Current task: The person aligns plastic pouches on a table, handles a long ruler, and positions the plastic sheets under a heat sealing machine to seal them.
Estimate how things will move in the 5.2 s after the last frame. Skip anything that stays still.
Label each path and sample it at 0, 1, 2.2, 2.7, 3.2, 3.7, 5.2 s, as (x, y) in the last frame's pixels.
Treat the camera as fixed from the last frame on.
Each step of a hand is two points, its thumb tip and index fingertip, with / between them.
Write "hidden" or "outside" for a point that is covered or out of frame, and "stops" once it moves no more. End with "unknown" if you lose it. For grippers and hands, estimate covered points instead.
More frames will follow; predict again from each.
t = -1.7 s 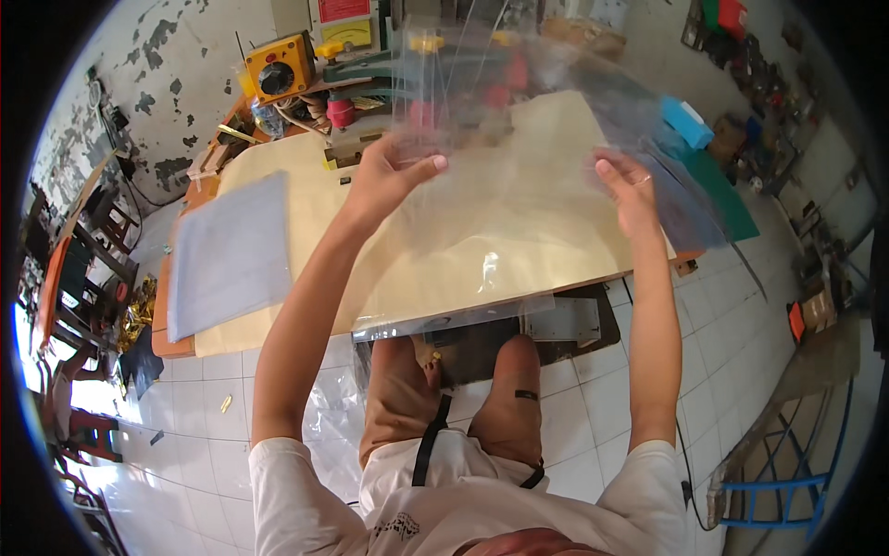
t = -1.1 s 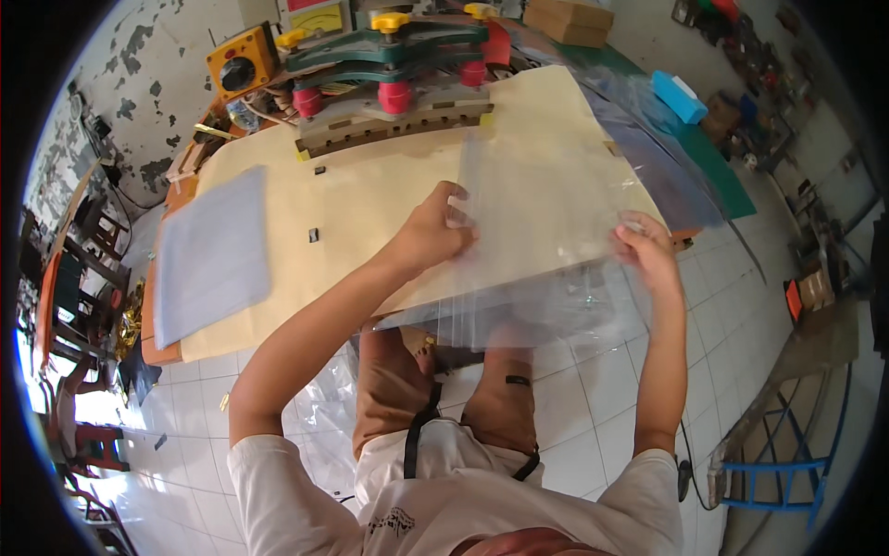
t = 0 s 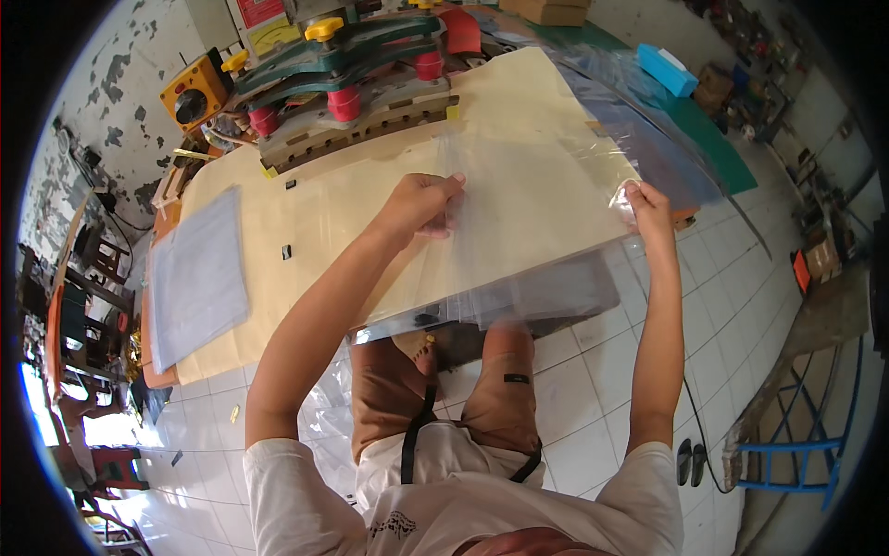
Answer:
bunch of clear plastic pouches: (536, 225) (517, 224) (532, 231) (585, 197) (444, 78) (412, 103) (533, 232)
left hand: (463, 180)/(462, 201) (451, 185)/(452, 189) (488, 192)/(472, 186) (562, 175)/(562, 118) (331, 81)/(332, 57) (337, 126)/(339, 119) (456, 152)/(473, 187)
right hand: (629, 185)/(623, 193) (763, 54)/(748, 57) (619, 228)/(634, 223) (639, 235)/(635, 218) (569, 76)/(564, 65) (525, 106)/(522, 100) (622, 231)/(615, 240)

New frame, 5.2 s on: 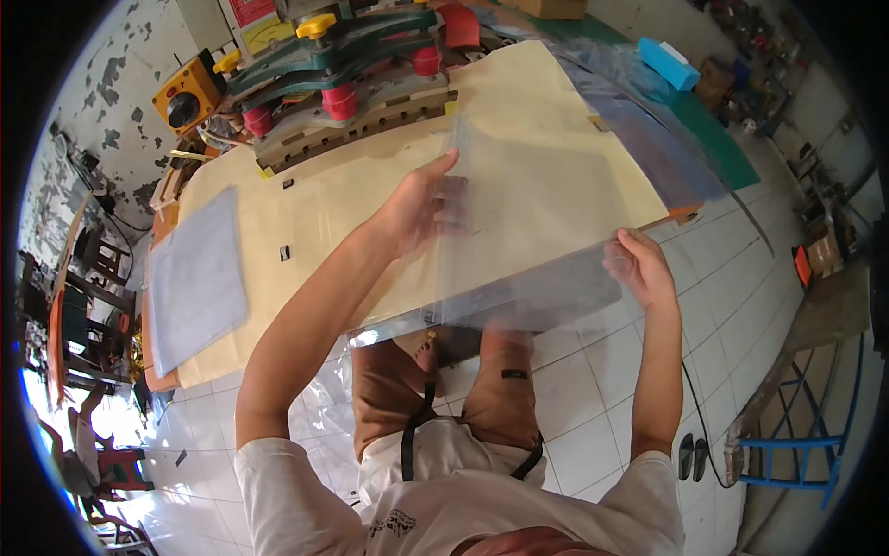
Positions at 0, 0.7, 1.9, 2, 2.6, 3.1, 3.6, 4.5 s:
bunch of clear plastic pouches: (531, 229) (527, 229) (533, 225) (531, 222) (529, 227) (536, 228) (559, 218) (455, 89)
left hand: (451, 150)/(469, 184) (472, 185)/(466, 179) (457, 191)/(443, 175) (447, 199)/(433, 180) (452, 203)/(434, 211) (462, 214)/(435, 226) (474, 195)/(452, 210) (339, 135)/(324, 81)
right hand: (622, 227)/(615, 235) (599, 232)/(607, 219) (616, 195)/(615, 203) (610, 200)/(613, 209) (619, 232)/(605, 248) (630, 214)/(613, 230) (637, 248)/(629, 236) (590, 128)/(578, 109)

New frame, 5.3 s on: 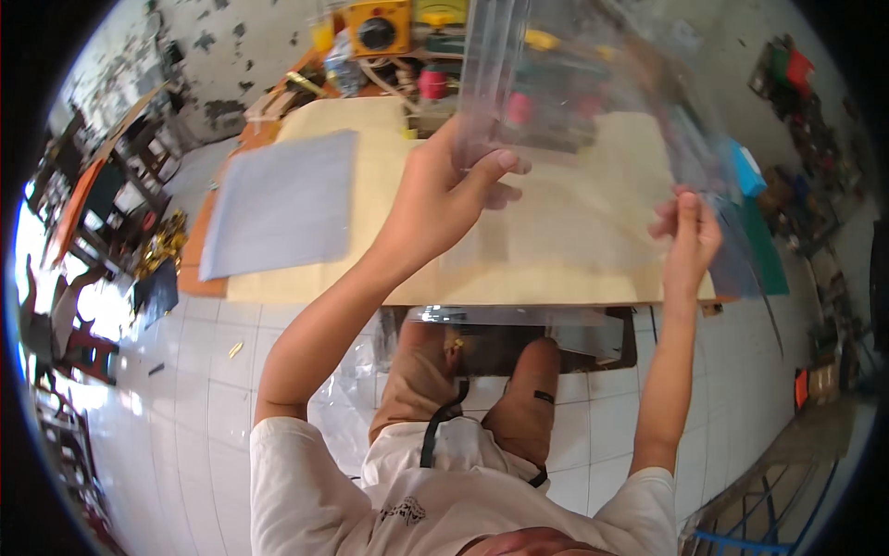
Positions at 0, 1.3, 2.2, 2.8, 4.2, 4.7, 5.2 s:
long metal ruler: (744, 243) (744, 243) (744, 243) (736, 239) (762, 194) (722, 149) (693, 133)
left hand: (502, 158)/(497, 136) (459, 279)/(462, 244) (454, 277)/(451, 249) (444, 268)/(442, 253) (447, 273)/(445, 251) (448, 275)/(437, 253) (438, 283)/(427, 265)
right hand: (680, 194)/(665, 190) (704, 261)/(711, 263) (703, 251)/(709, 246) (764, 319)/(775, 306) (772, 232)/(772, 233) (738, 174)/(743, 181) (711, 166)/(716, 173)

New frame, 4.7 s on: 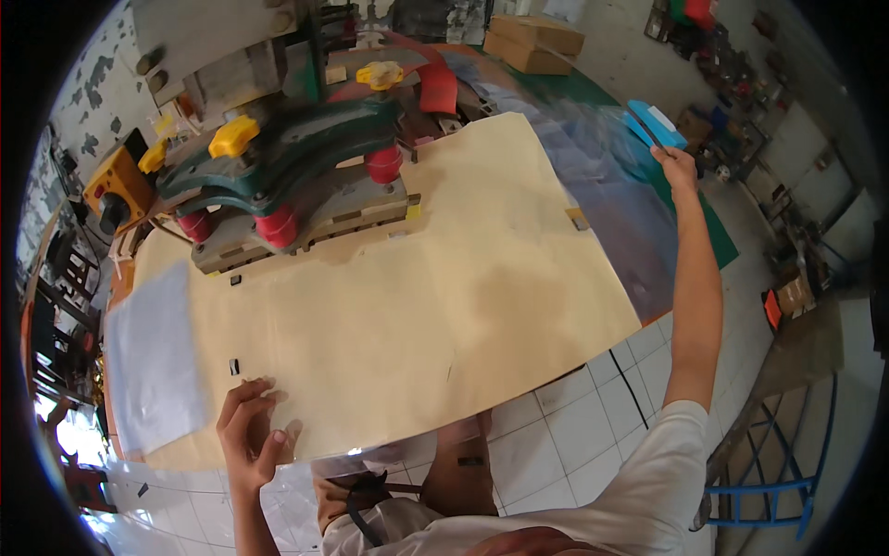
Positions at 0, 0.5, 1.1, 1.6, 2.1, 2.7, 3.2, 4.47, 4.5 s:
thick stack of bluish plastic pouches: (153, 361) (153, 361) (153, 361) (153, 361) (153, 361) (153, 361) (153, 361) (178, 340) (178, 338)
stack of glossy plastic sheets: (639, 250) (639, 250) (639, 250) (639, 250) (645, 246) (674, 232) (714, 285) (467, 482) (471, 475)
long metal ruler: (625, 122) (586, 109) (580, 111) (640, 180) stops
left hand: (282, 436)/(271, 405) (279, 443)/(270, 417) (279, 444)/(269, 418) (286, 438)/(277, 409) (287, 429)/(281, 407) (288, 429)/(282, 407) (287, 430)/(280, 407) (138, 363)/(123, 350) (139, 364)/(124, 350)
right hand: (652, 146)/(660, 151) (615, 143)/(624, 149) (618, 151)/(625, 138) (674, 269)/(697, 264) (697, 277)/(692, 276) (697, 262)/(695, 259) (760, 320)/(755, 317) (667, 397)/(645, 392) (667, 395)/(645, 392)

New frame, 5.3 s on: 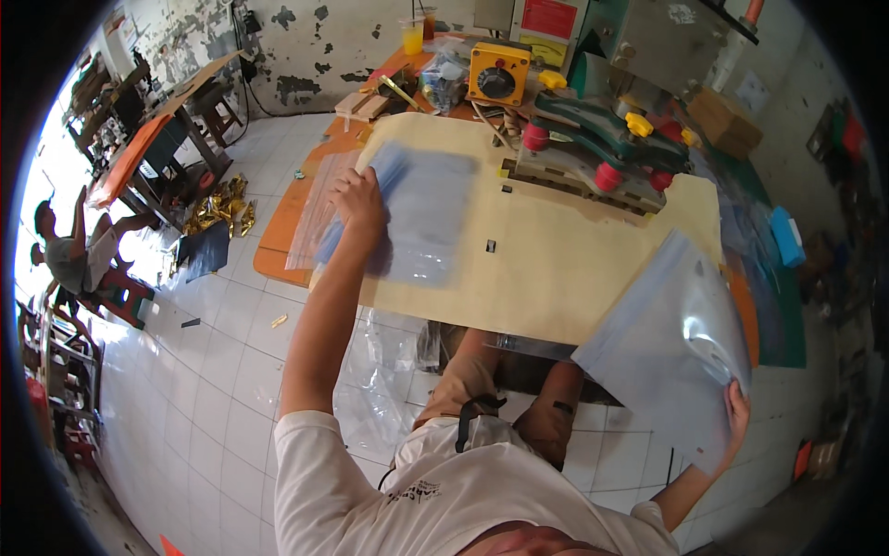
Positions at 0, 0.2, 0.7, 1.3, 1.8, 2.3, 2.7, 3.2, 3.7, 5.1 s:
thick stack of bluish plastic pouches: (403, 217) (406, 219) (381, 217) (374, 210) (367, 212) (378, 212) (379, 212) (318, 170) (610, 279) (663, 293)
stack of glossy plastic sheets: (672, 350) (670, 348) (654, 347) (630, 349) (622, 345) (624, 347) (622, 347) (637, 348) (768, 460) (675, 331)
left hand: (360, 184)/(358, 182) (351, 188)/(343, 180) (328, 200)/(317, 190) (323, 196)/(306, 195) (323, 201)/(307, 195) (325, 198)/(312, 175) (328, 204)/(317, 186) (262, 144)/(258, 100) (613, 257)/(610, 189) (659, 251)/(650, 268)
right hand: (740, 380)/(728, 381) (739, 379)/(727, 379) (727, 377)/(718, 378) (688, 369)/(684, 363) (684, 366)/(680, 359) (682, 367)/(680, 358) (682, 367)/(676, 362) (707, 367)/(700, 359) (810, 488)/(804, 476) (724, 341)/(715, 339)

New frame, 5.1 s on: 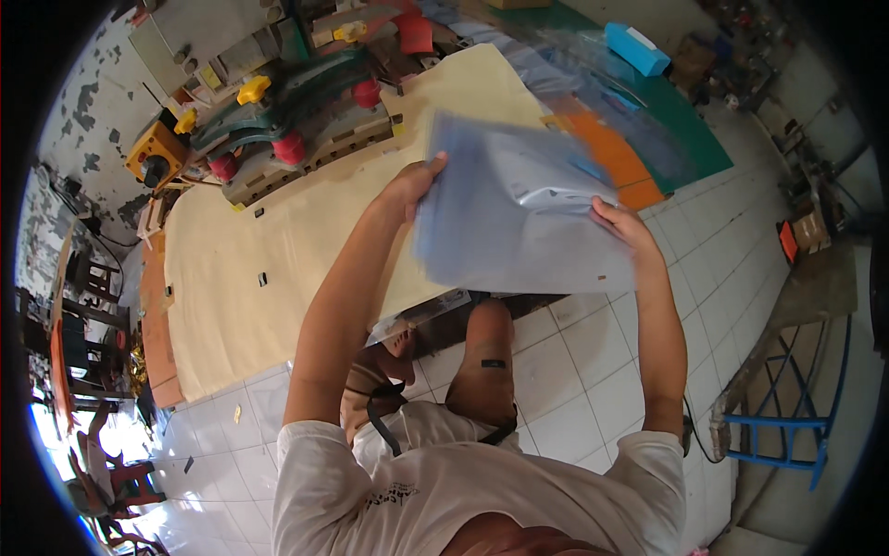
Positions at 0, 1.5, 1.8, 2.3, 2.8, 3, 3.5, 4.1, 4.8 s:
thick stack of bluish plastic pouches: (493, 188) (496, 189) (502, 192) (507, 195) (484, 195) (512, 201) (518, 202) (584, 130) (643, 108)
stack of glossy plastic sheets: (535, 215) (532, 209) (537, 212) (538, 216) (597, 249) (624, 323) (576, 392) (588, 402) (604, 412)
left hand: (446, 154)/(456, 174) (438, 150)/(450, 169) (442, 151)/(456, 170) (445, 150)/(458, 168) (468, 169)/(466, 173) (469, 173)/(466, 173) (469, 180)/(461, 162) (575, 99)/(568, 64) (648, 73)/(642, 56)
right hand: (594, 197)/(588, 198) (579, 195)/(579, 207) (583, 193)/(581, 200) (584, 199)/(582, 201) (662, 261)/(655, 246) (677, 357)/(668, 338) (602, 436)/(597, 426) (609, 445)/(601, 437) (617, 458)/(608, 452)

